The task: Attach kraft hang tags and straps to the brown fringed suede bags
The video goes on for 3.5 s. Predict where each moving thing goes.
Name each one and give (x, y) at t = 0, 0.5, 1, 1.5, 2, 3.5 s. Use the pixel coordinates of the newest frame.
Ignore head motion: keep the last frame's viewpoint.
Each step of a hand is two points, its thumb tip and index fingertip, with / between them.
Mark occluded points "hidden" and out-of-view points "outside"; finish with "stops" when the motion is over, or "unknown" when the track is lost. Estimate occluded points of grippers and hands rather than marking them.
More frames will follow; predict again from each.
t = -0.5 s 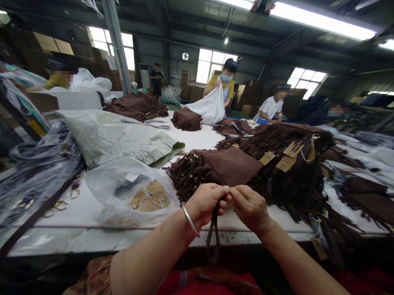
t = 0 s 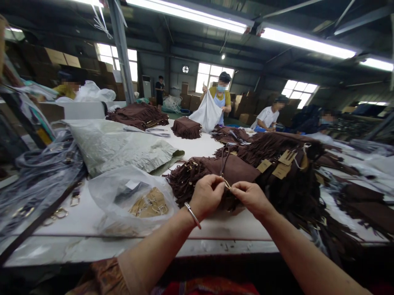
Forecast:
brown wrist strap with gold clasp: (224, 164) (230, 172) stops
kraft hang tag with white string: hidden (235, 210) (235, 215) (224, 204) (226, 215) (233, 227)
left hand: (225, 182)/(226, 180) (228, 196)/(231, 195) (226, 196)/(228, 198) (220, 203)/(218, 204) (225, 205)/(225, 209) (224, 209)/(220, 216)
right hand: (231, 188)/(231, 194) (230, 192)/(229, 196) (230, 194)/(228, 197) (230, 202)/(228, 198) (230, 217)/(227, 210) (229, 220)/(225, 211)

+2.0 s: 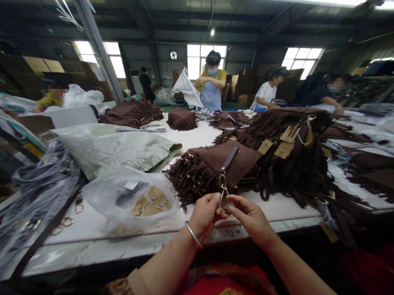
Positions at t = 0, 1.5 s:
kraft hang tag with white string: (225, 205) (233, 217)
left hand: (224, 195)/(224, 199) (222, 200)/(219, 207)

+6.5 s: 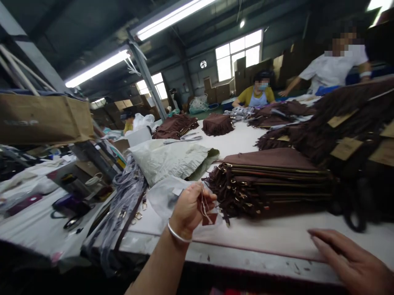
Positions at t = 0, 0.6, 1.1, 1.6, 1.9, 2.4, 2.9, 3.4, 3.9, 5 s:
brown fringed suede bag: (265, 160) (265, 160) (265, 160) (265, 160) (265, 160) (265, 160) (269, 161) (269, 171) hidden (271, 174)
kraft hang tag with white string: (209, 216) (309, 263) (321, 246) (363, 261) (326, 275) hidden hidden (305, 226) (309, 225) (295, 211)
left hand: (205, 181)/(204, 191) (277, 225)/(279, 220) (328, 281)/(317, 241) (285, 233)/(281, 246) (308, 261)/(307, 275) (255, 200)/(254, 202) (270, 187)/(270, 195) (320, 248)/(318, 262) unknown
right hand: (316, 244)/(312, 232) (299, 251)/(289, 249) (319, 241)/(304, 231) (354, 251)/(338, 240) (328, 263)/(309, 238) unknown

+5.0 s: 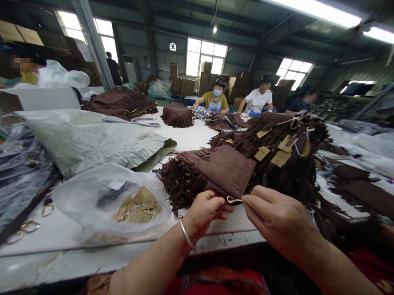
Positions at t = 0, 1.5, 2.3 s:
kraft hang tag with white string: (237, 201) (233, 240) (228, 227)
left hand: (228, 202)/(229, 200) (236, 250)/(232, 256) (230, 257)/(227, 261)
right hand: (247, 203)/(250, 214) (237, 231)/(225, 222) (231, 222)/(224, 225)

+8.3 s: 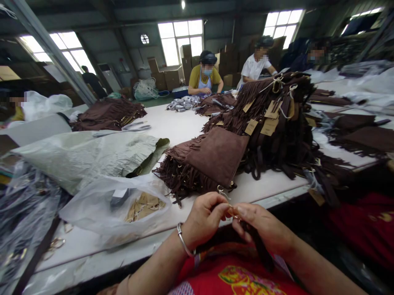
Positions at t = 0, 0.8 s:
brown wrist strap with gold clasp: (254, 236) (235, 215)
left hand: (229, 205)/(230, 214) (223, 201)/(226, 205)
right hand: (233, 209)/(228, 222) (231, 213)/(224, 203)

